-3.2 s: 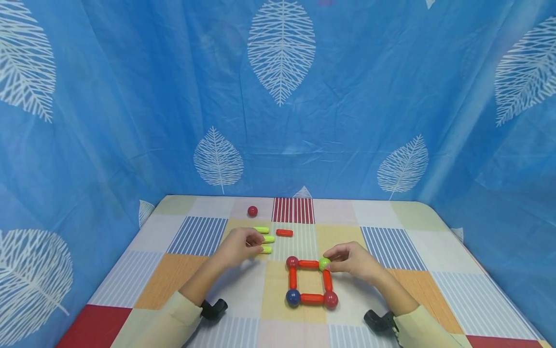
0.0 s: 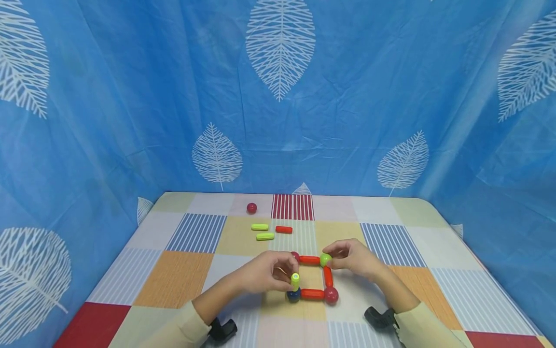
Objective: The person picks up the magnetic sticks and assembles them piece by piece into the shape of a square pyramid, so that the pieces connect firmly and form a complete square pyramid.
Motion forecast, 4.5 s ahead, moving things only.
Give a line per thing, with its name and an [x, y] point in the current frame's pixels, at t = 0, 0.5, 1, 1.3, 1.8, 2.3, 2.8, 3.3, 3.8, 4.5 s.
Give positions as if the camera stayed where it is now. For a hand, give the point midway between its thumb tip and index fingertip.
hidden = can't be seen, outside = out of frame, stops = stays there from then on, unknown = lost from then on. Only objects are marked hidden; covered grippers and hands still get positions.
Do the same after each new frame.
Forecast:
magnetic frame of red sticks and colored balls: [313, 277] [312, 278] [305, 267] stops
lime magnetic stick: [295, 281] [294, 283] [309, 280] stops
lime magnetic stick: [265, 236] [265, 236] [265, 236] [265, 236] [266, 236] [267, 236] [266, 236] [268, 238] [278, 238] [280, 251]
left hand: [297, 283] [297, 260] [285, 268] [286, 266] [281, 254] [271, 237] [270, 239] [272, 241] [282, 241] [285, 252]
right hand: [327, 260] [327, 294] [329, 268] stops

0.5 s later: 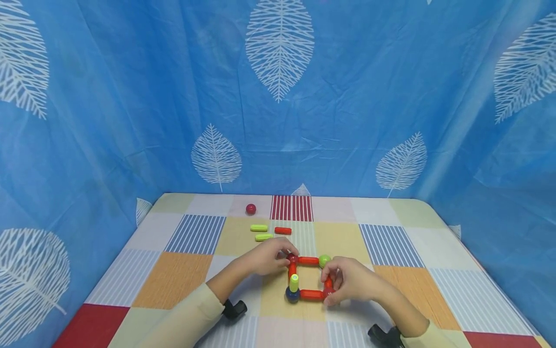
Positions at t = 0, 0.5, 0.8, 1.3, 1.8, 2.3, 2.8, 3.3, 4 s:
magnetic frame of red sticks and colored balls: [311, 278] [304, 268] stops
lime magnetic stick: [294, 283] [308, 280] stops
lime magnetic stick: [263, 237] [263, 237] [263, 237] [265, 237] [267, 237] [266, 237] [267, 239] [277, 239] [280, 252]
left hand: [296, 260] [285, 268] [285, 266] [280, 255] [270, 238] [269, 240] [271, 242] [281, 242] [284, 253]
right hand: [326, 294] [328, 269] stops

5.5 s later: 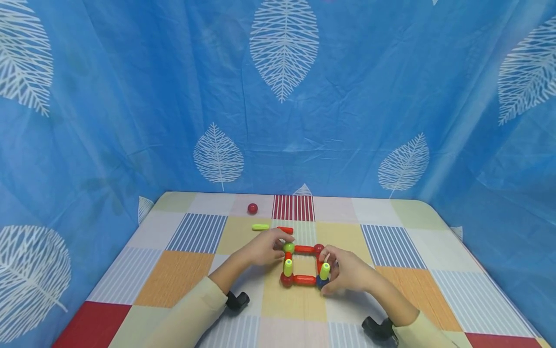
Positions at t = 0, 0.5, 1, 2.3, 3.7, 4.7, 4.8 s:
red magnetic stick: [304, 280] [313, 273] stops
lime magnetic stick: [325, 271] [327, 253] stops
lime magnetic stick: [288, 268] [301, 272] stops
lime magnetic stick: [261, 227] [261, 227] [261, 227] [263, 228] [273, 231] [280, 245] [279, 246]
left hand: [291, 250] [283, 259] [283, 259] [268, 228] [276, 235] [283, 246] [283, 247]
right hand: [323, 279] [327, 266] stops

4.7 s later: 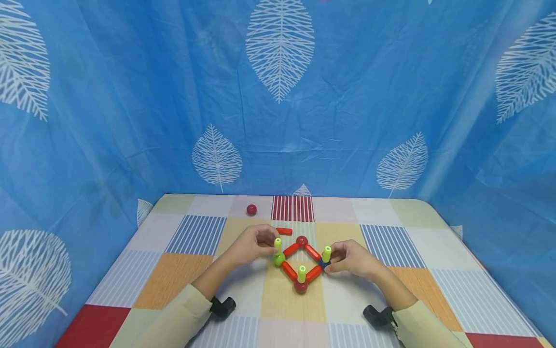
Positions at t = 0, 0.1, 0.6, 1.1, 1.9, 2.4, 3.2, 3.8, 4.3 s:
red magnetic stick: [313, 275] [313, 275] [313, 275] [321, 263] [320, 260] [316, 253] stops
lime magnetic stick: [327, 254] [327, 254] [327, 254] [324, 244] [315, 237] [307, 232] stops
lime magnetic stick: [301, 275] [301, 275] [301, 275] [320, 275] [328, 265] [331, 254] stops
lime magnetic stick: [278, 246] [278, 247] [279, 248] [285, 264] [294, 272] [307, 275] stops
left hand: [281, 247] [282, 248] [283, 248] [282, 270] [289, 251] [286, 262] [286, 259] [288, 230] [288, 234]

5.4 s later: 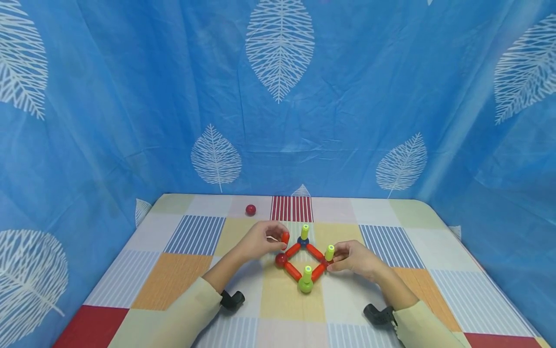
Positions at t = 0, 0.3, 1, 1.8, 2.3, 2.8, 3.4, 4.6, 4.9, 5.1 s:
red magnetic stick: [315, 252] [315, 252] [315, 252] [308, 247] [299, 242] stops
lime magnetic stick: [305, 232] [305, 232] [305, 232] [296, 230] [285, 230] [283, 229] [283, 230] [287, 233] [290, 236] [290, 236]
lime magnetic stick: [329, 252] [329, 252] [329, 252] [325, 243] [316, 233] [313, 231] [313, 231] [308, 234] [306, 237] [306, 237]
lime magnetic stick: [308, 275] [308, 275] [308, 275] [314, 271] [316, 263] [316, 260] [310, 254] stops
red magnetic stick: [285, 240] [283, 247] [281, 250] [280, 255] [280, 257] [280, 256] [287, 253] stops
left hand: [290, 242] [287, 249] [285, 256] [282, 267] [284, 270] [283, 269] [291, 256] [291, 237] stops
right hand: [330, 266] [330, 267] [329, 265] [318, 285] [317, 274] [316, 272] [310, 255] [309, 239] stops

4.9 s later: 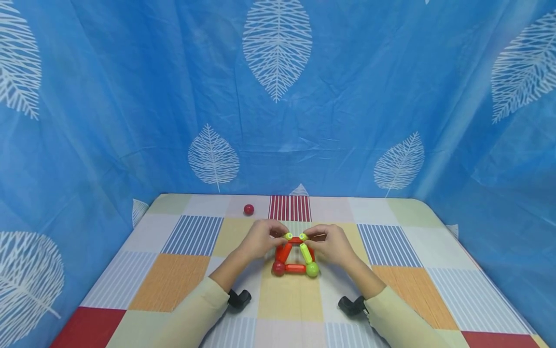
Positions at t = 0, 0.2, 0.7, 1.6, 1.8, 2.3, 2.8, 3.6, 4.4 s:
red magnetic ball: [248, 210] [248, 210] [248, 210] [248, 208] [248, 209] [247, 210] [250, 210] [275, 222] [294, 237]
left hand: [290, 239] [291, 240] [270, 221] [253, 208] [252, 208] [251, 210] [253, 210] [280, 222] [300, 237]
right hand: [305, 240] [305, 240] [311, 243] [313, 269] stops

